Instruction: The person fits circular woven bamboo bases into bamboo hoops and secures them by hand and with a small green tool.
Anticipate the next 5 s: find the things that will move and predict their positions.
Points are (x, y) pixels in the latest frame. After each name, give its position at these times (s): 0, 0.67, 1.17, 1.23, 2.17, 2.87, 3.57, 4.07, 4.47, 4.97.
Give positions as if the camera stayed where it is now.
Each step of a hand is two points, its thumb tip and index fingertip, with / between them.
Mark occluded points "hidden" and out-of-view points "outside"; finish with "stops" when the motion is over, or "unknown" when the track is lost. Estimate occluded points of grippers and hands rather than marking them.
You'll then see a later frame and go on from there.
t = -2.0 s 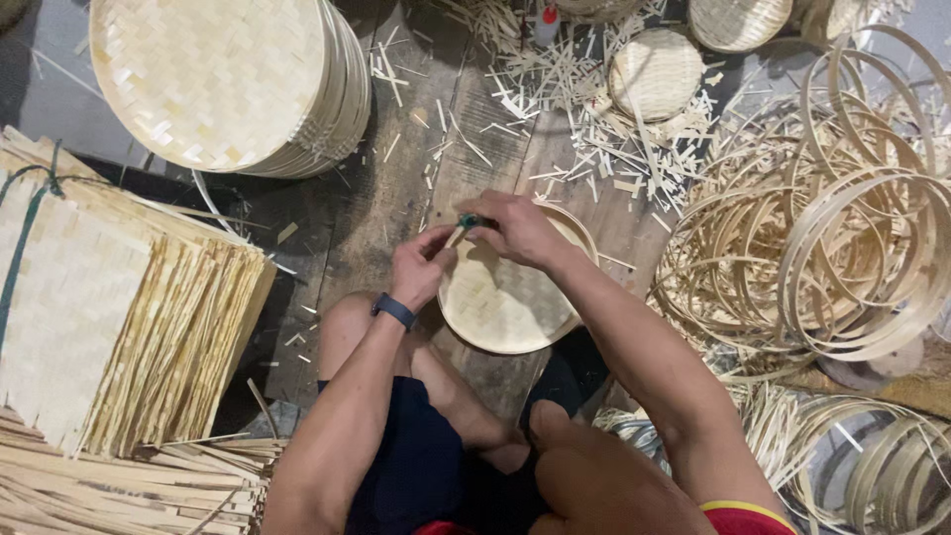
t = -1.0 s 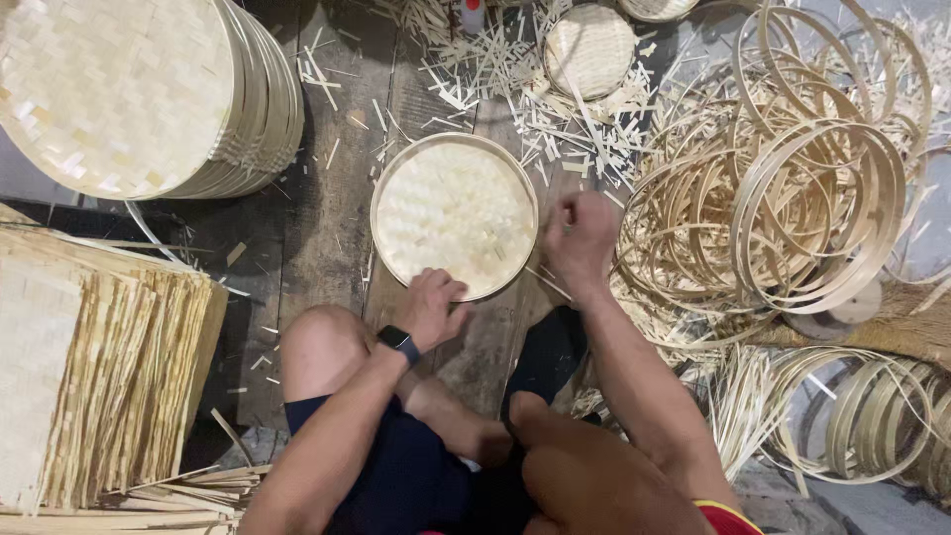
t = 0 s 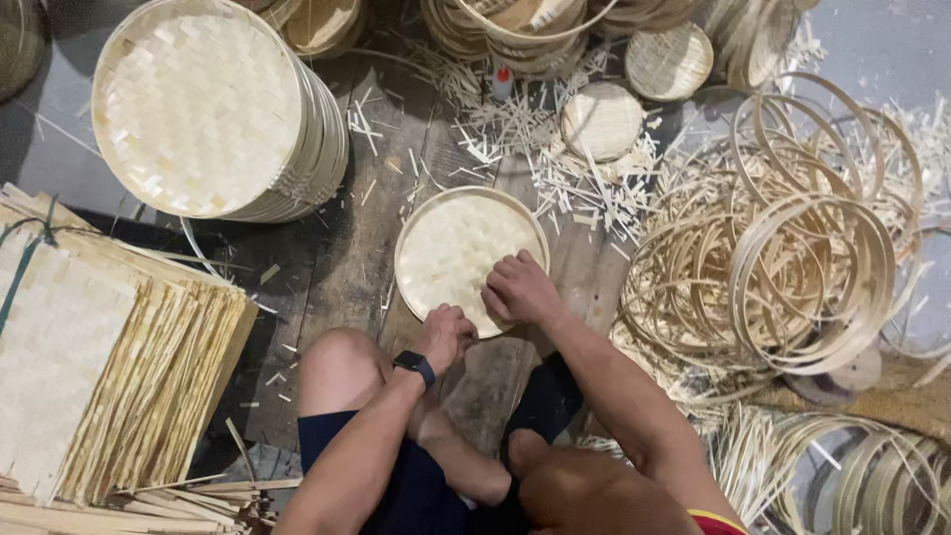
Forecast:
round woven bamboo tray: (471, 263) (476, 249) outside outside hidden hidden hidden hidden hidden hidden
round woven bamboo base: (199, 108) (199, 108) (199, 108) (199, 108) (165, 83) (503, 258) (513, 269) (507, 261) (508, 260) (499, 260)
bamboo hoop: hidden hidden hidden hidden (824, 277) (817, 272) (509, 281) (503, 270) stops
small green clip: hidden hidden hidden hidden hidden hidden hidden (591, 325) (642, 268) (562, 215)
left hand: (470, 334)/(473, 335) (433, 280)/(411, 266) (2, 301)/outside outside (221, 188)/(199, 188) (419, 267)/(414, 244) (471, 221)/(466, 187) (470, 201)/(474, 190) stops
right hand: (485, 291)/(495, 289) (505, 284)/(510, 283) (541, 307)/(547, 305) (540, 307)/(547, 306) (582, 318)/(587, 316) (761, 300)/(764, 300) (571, 349)/(559, 332) (564, 331)/(566, 298) (619, 270)/(623, 258) (551, 236)/(564, 200)

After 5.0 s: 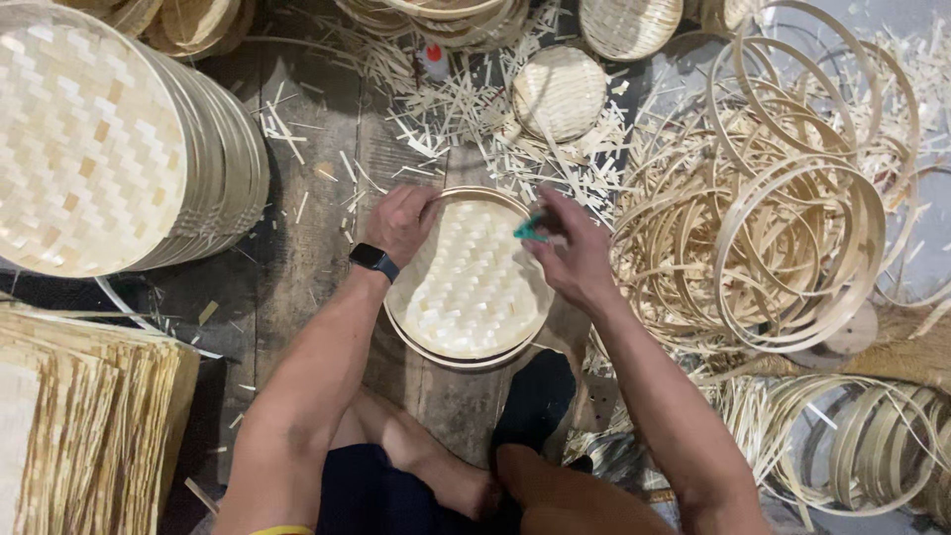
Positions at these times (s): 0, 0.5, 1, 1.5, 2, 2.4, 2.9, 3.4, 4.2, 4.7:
round woven bamboo base: (470, 276) (463, 277) (462, 277) (461, 278) (460, 268) (462, 263) (465, 251) (466, 247) (467, 251) (468, 258)
bamboo hoop: (470, 281) (464, 282) (463, 281) (462, 278) (460, 268) (463, 264) (466, 252) (467, 247) (468, 251) (469, 258)
small green clip: (529, 230) (445, 181) (381, 210) stops
left hand: (439, 203)/(435, 193) (442, 207)/(437, 196) (432, 308)/(421, 282) (424, 355)/(413, 344) (426, 343)/(419, 334) (429, 347)/(419, 333) (429, 332)/(423, 322) (433, 324)/(427, 319) (396, 274)/(384, 279) (430, 342)/(417, 320)
right hand: (524, 243)/(533, 200) (464, 199)/(466, 184) (489, 365)/(492, 343) (490, 357)/(496, 344) (493, 348)/(493, 340) (479, 355)/(473, 336) (507, 338)/(504, 327) (488, 330)/(496, 323) (486, 336)/(489, 337) (501, 343)/(508, 338)

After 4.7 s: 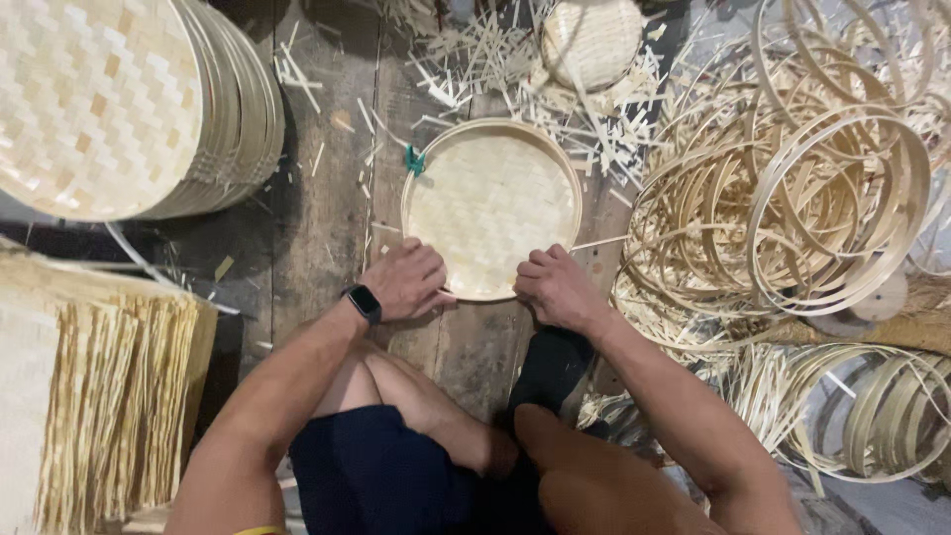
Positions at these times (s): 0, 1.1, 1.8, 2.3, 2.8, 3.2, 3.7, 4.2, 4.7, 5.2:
round woven bamboo base: (492, 211) (493, 214) (495, 215) (494, 210) (499, 210) (494, 193) (496, 188) stops
bamboo hoop: (492, 211) (493, 214) (495, 215) (494, 210) (499, 210) (494, 193) (495, 190) stops
small green clip: (413, 160) (413, 160) (413, 160) (413, 160) (407, 130) (410, 142) stops
left hand: (450, 297)/(437, 274) (458, 296)/(445, 274) (474, 297)/(455, 278) (474, 297)/(457, 278) (473, 298)/(456, 279) (488, 289)/(476, 274) (434, 269)/(438, 258) (451, 270)/(453, 257) (452, 265)/(457, 259) (460, 273)/(463, 264)
right hand: (520, 300)/(527, 295) (511, 140)/(540, 146) (573, 179)/(584, 176) (548, 157)/(562, 139) (436, 152)/(420, 140) (495, 284)/(499, 273) (509, 279)/(502, 270) (508, 276)/(501, 267) (505, 273)/(503, 268) (484, 284)/(494, 253)

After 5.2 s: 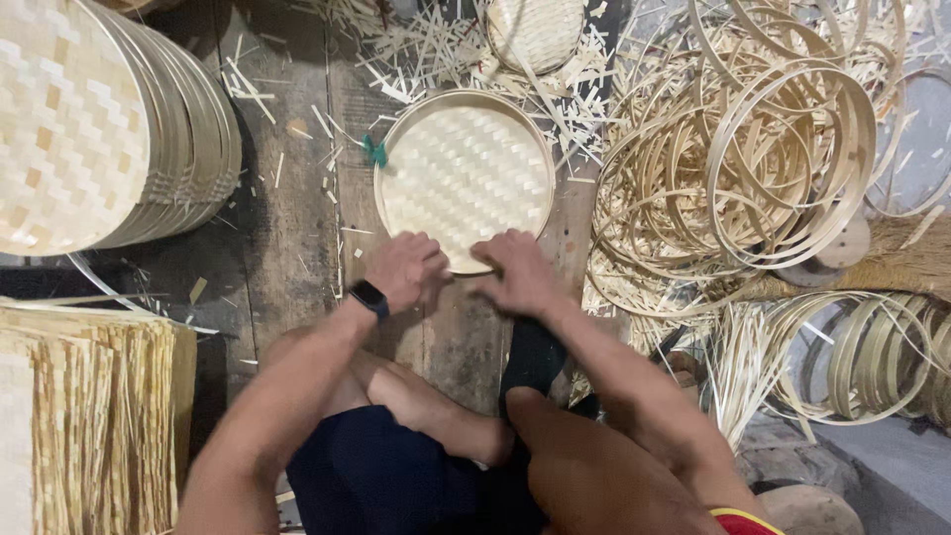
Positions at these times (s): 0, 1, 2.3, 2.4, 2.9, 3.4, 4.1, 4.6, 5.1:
left hand: (440, 276)/(442, 267) (430, 281)/(434, 268) (431, 277)/(443, 260) (434, 276)/(443, 260) (459, 279)/(454, 261) (422, 281)/(433, 263) (428, 280)/(435, 263) stops
right hand: (465, 284)/(472, 253) (464, 288)/(467, 279) (484, 268)/(482, 260) (481, 266)/(483, 256) (454, 291)/(459, 242) (446, 283)/(452, 269) (445, 282)/(454, 273) (448, 280)/(454, 274) (451, 275)/(455, 272)

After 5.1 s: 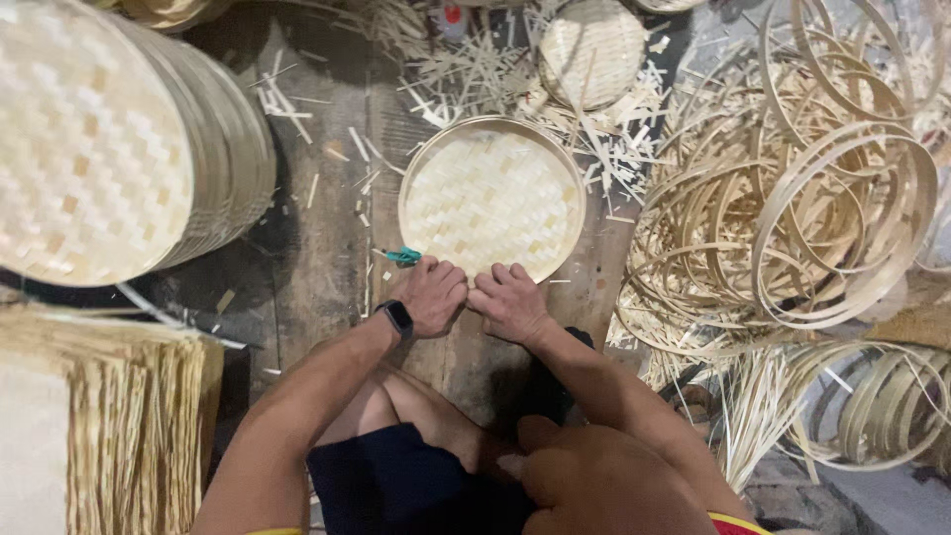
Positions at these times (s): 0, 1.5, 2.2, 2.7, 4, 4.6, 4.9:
left hand: (458, 305)/(458, 293) (490, 305)/(471, 299) (487, 303)/(471, 296) (479, 302)/(471, 293) (468, 297)/(468, 286) (454, 296)/(456, 287) (451, 301)/(452, 290)
right hand: (476, 303)/(482, 302) (414, 175)/(441, 148) (502, 130)/(518, 128) (490, 280)/(497, 274) (494, 295)/(498, 290) (506, 293)/(500, 286) (505, 294)/(500, 286)

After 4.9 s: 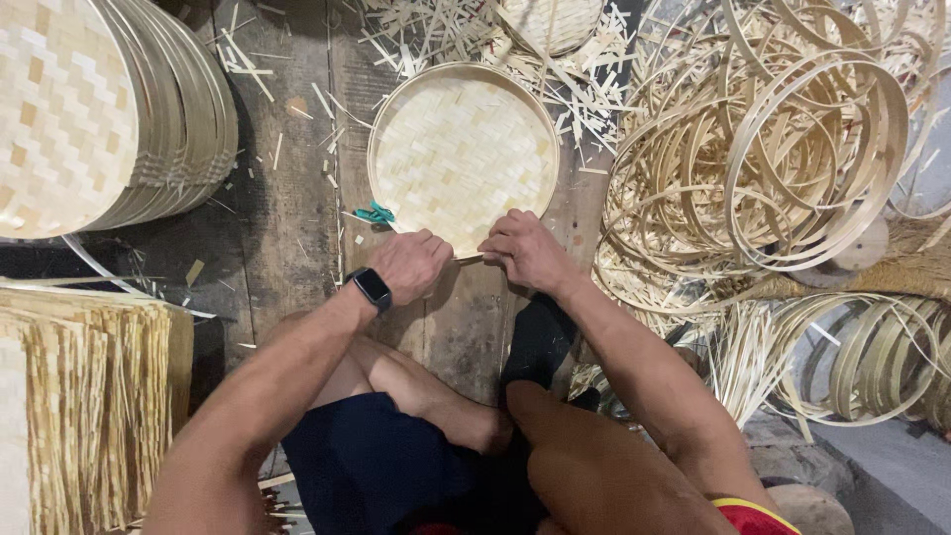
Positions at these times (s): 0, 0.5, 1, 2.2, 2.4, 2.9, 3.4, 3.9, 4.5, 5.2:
round woven bamboo base: (464, 160) (466, 157) (462, 159) (463, 153) (483, 140) stops
bamboo hoop: (464, 162) (466, 159) (462, 161) (463, 154) (483, 141) stops
left hand: (435, 269)/(436, 258) (461, 258)/(456, 252) (460, 258)/(456, 240) (437, 248)/(437, 239) (426, 235)/(436, 225) (427, 234)/(444, 222) (434, 216)/(443, 210) (436, 212)/(450, 195) (451, 231)/(465, 226) (446, 225)/(461, 224)
right hand: (489, 258)/(484, 250) (490, 257)/(488, 251) (474, 266)/(482, 252) (463, 250)/(466, 242) (462, 245)/(463, 237) (468, 231)/(467, 228) (468, 231)/(477, 230) (466, 231)/(477, 230) (509, 238)/(510, 234) (512, 235)/(514, 229)

